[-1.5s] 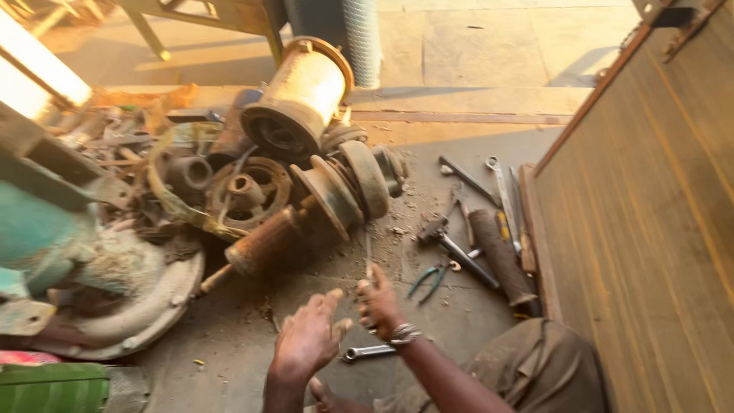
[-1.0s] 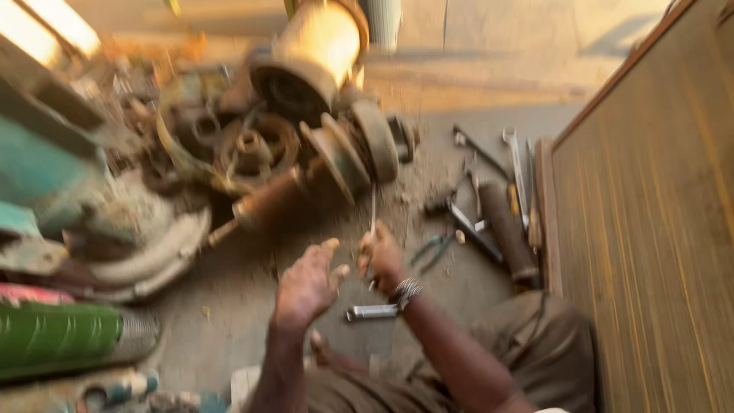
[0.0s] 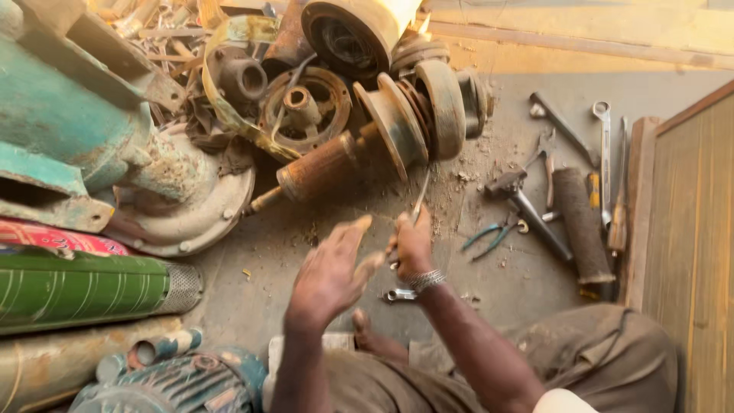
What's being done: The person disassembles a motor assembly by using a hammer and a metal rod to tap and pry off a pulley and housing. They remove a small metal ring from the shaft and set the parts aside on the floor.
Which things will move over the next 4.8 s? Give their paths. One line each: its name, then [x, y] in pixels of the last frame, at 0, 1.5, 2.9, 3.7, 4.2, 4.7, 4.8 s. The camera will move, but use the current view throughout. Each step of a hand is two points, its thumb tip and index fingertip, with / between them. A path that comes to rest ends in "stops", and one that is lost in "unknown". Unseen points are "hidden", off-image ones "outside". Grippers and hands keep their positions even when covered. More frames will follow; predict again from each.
long screwdriver with dark handle: [413, 220] [457, 232] [432, 222] [407, 222] [418, 225] [455, 226] [463, 224]
left hand: [379, 256]/[363, 219] [376, 143]/[346, 139] [366, 119]/[348, 119] [360, 124]/[347, 124] [357, 124]/[344, 127] [371, 134]/[359, 136] [374, 133]/[354, 132]
right hand: [424, 219]/[410, 222] [453, 243]/[446, 223] [426, 232]/[426, 225] [396, 230]/[399, 222] [409, 226]/[409, 228] [453, 230]/[448, 229] [446, 233]/[437, 231]

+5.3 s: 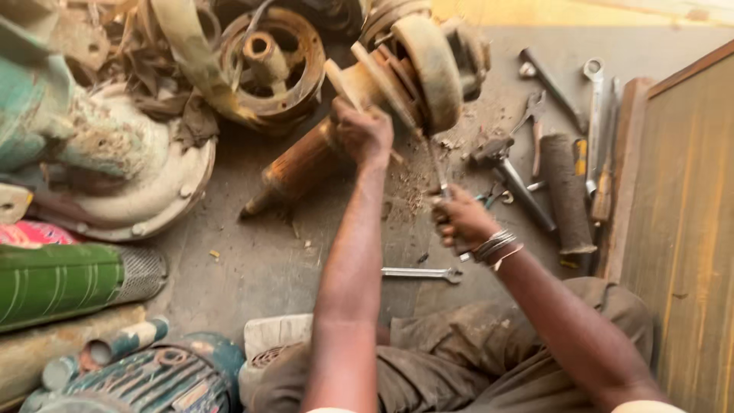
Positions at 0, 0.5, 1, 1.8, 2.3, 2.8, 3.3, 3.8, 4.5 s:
rusty rotor shaft with flange and impeller: [344, 126] [336, 118] [327, 108] [337, 114] [334, 112] [348, 140] [325, 105] [333, 123] [331, 142]
round cast-iron pump housing: [436, 69] [436, 69] [436, 69] [436, 69] [436, 69] [451, 87] [424, 54] [438, 83] [434, 61]
long screwdriver with dark handle: [445, 193] [451, 191] [436, 190] [460, 254] [545, 160] [554, 162] stops
left hand: [365, 96]/[346, 95] [353, 101]/[336, 94] [342, 85]/[324, 80] [344, 90]/[337, 92] [358, 98]/[353, 97] [391, 162]/[384, 150] [345, 85]/[353, 98] [362, 124]/[361, 122] [345, 118]/[350, 133]
right hand: [442, 200]/[436, 194] [442, 203]/[436, 198] [411, 213]/[406, 209] [452, 251]/[447, 247] [490, 194]/[516, 167] [472, 178]/[485, 161] [437, 209]/[440, 195] [431, 206]/[434, 192] [400, 73]/[421, 37]

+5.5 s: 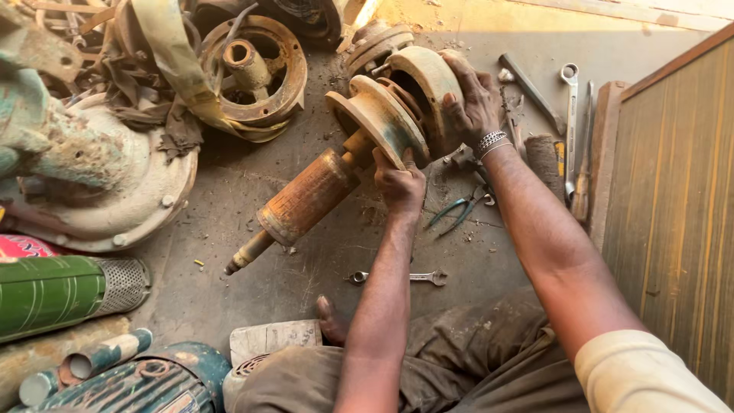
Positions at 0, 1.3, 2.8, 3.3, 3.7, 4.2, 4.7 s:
rusty rotor shaft with flange and impeller: [358, 149] [359, 158] [337, 185] [294, 201] [300, 212] stops
round cast-iron pump housing: [430, 98] [446, 95] stops
left hand: [408, 150]/[389, 143] [268, 235]/[259, 222] [369, 205]/[366, 203] [292, 170]/[265, 165] [298, 192]/[271, 176] [303, 203]/[275, 186] [306, 198]/[276, 183]
right hand: [446, 93]/[447, 54] [487, 77]/[487, 62] [396, 185]/[422, 155] [357, 242]/[368, 187] [397, 153]/[389, 141] [397, 120]/[408, 93] [398, 103]/[392, 98]

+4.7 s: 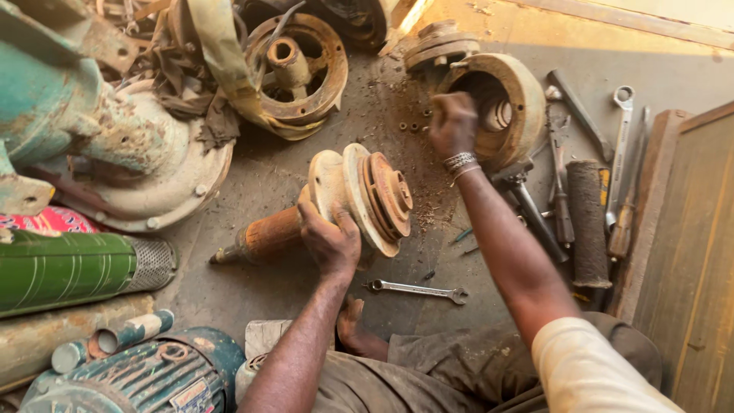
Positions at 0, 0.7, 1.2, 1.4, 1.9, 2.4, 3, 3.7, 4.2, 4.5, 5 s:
rusty rotor shaft with flange and impeller: [333, 212] [330, 210] [331, 211] [332, 210] [333, 208] [336, 207] [330, 210] [331, 211] [331, 210] [331, 204] [326, 193]
round cast-iron pump housing: [495, 109] [495, 109] [495, 109] [495, 109] [495, 109] [495, 109] [484, 111] [494, 65] [456, 51] [466, 61] [466, 61]
small metal nuts: [408, 126] hidden hidden hidden [375, 112] [302, 91] stops
left hand: [337, 202]/[308, 183] [343, 203]/[312, 182] [344, 204]/[315, 187] [343, 201]/[312, 182] [344, 194]/[317, 177] [349, 192]/[326, 177] [342, 197]/[308, 177] [329, 204]/[301, 187] [333, 204]/[309, 192] [336, 188]/[309, 176] [328, 169]/[299, 156]
right hand: [437, 110]/[431, 104] [407, 109]/[406, 114] [406, 102]/[415, 90] [414, 115]/[408, 112] [382, 120]/[373, 118] [366, 79]/[351, 69] [499, 123]/[509, 103] [551, 56]/[564, 61] [456, 26]/[503, 13] [497, 124]/[514, 86] [460, 241]/[466, 205]

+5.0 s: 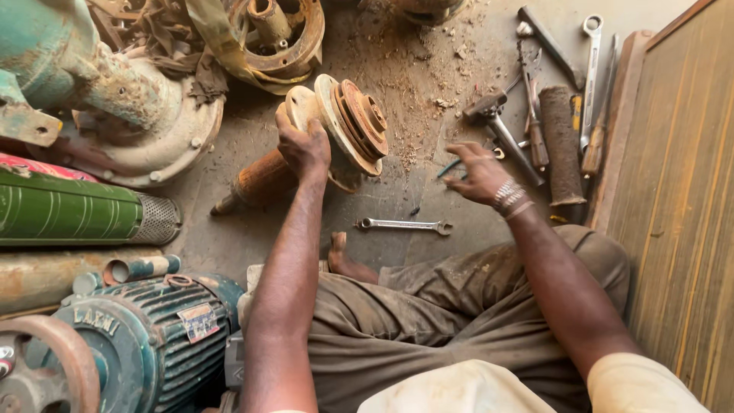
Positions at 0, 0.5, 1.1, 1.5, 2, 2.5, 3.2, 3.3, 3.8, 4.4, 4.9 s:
rusty rotor shaft with flange and impeller: [312, 143] [313, 153] [316, 164] [313, 163] [353, 151] [372, 133] [370, 132] [370, 132] [356, 114] [367, 106] [373, 114]
left hand: [311, 119]/[284, 109] [306, 141]/[279, 128] [316, 161]/[288, 151] [313, 154]/[286, 144] [361, 145]/[340, 121] [380, 106]/[362, 88] [376, 108]/[355, 87] [373, 108]/[354, 86] [350, 63]/[348, 64] [365, 53]/[353, 53] [392, 57]/[384, 59]
right hand: [443, 182]/[448, 149] [375, 147]/[376, 117] [377, 171]/[374, 134] [377, 156]/[374, 130] [424, 156]/[422, 129] [418, 151]/[446, 86] [416, 153]/[431, 94] [413, 149]/[430, 91] [451, 106]/[450, 92] [410, 156]/[437, 116] [429, 201]/[429, 196]

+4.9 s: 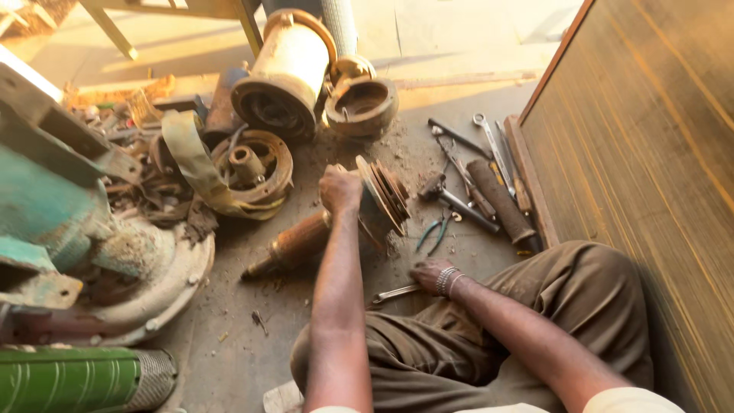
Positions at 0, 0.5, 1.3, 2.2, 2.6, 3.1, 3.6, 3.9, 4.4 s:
small silver combination wrench: [404, 290] [465, 247] stops
left hand: [348, 172]/[341, 176] [333, 173]/[329, 175] [317, 195]/[309, 190] [320, 197]/[307, 196] [317, 204]/[303, 198] [331, 218]/[309, 207] [326, 212]/[307, 203] stops
right hand: [412, 278]/[410, 275] [443, 222]/[451, 209] [389, 220]/[380, 210] [399, 224]/[390, 208] [393, 218]/[391, 212] [393, 233]/[390, 222] [397, 229]/[391, 211] [397, 238]/[391, 223] [397, 234]/[392, 219]

